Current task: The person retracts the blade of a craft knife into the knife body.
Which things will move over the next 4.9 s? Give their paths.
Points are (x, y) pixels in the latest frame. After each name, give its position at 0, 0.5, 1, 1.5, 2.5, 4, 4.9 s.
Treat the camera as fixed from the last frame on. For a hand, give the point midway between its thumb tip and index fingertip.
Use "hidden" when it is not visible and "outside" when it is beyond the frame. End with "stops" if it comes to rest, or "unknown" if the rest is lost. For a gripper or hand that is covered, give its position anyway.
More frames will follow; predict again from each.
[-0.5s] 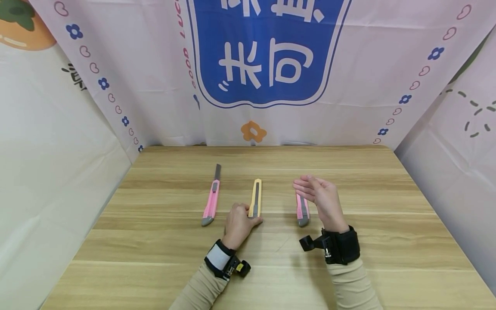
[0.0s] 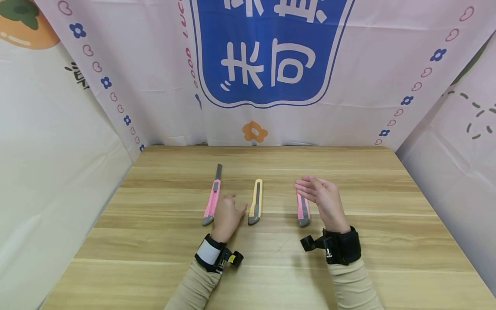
pink craft knife: (213, 201) (214, 198) (214, 199) (214, 199) (223, 187) (275, 196) (287, 193)
left hand: (235, 201) (208, 205) (206, 211) (206, 210) (217, 197) (266, 206) (276, 215)
right hand: (297, 177) (298, 177) (298, 177) (298, 177) (294, 178) (272, 187) (285, 182)

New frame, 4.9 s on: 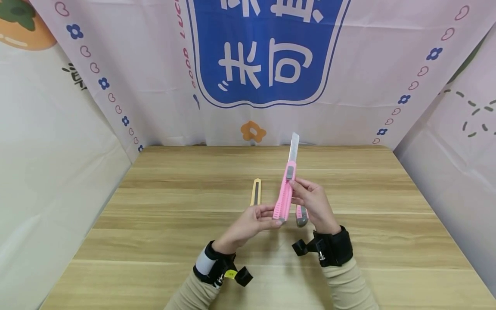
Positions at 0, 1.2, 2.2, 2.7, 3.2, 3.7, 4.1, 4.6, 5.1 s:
pink craft knife: (285, 192) (292, 204) stops
left hand: (274, 215) (277, 227) (275, 231) unknown

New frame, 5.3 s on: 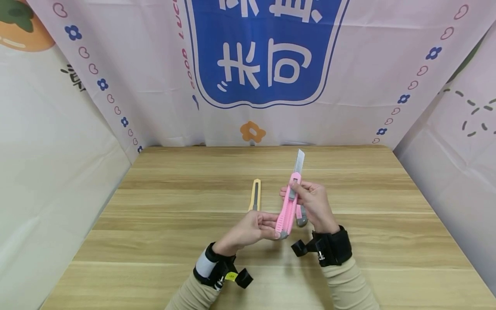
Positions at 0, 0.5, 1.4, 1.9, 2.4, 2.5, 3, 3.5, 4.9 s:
pink craft knife: (289, 204) (286, 200) (287, 201) (287, 201) (287, 200) (286, 199) (286, 199) (286, 200) (287, 194)
left hand: (275, 227) (271, 223) (273, 224) (273, 224) (272, 223) (272, 221) (271, 221) (271, 222) (271, 217)

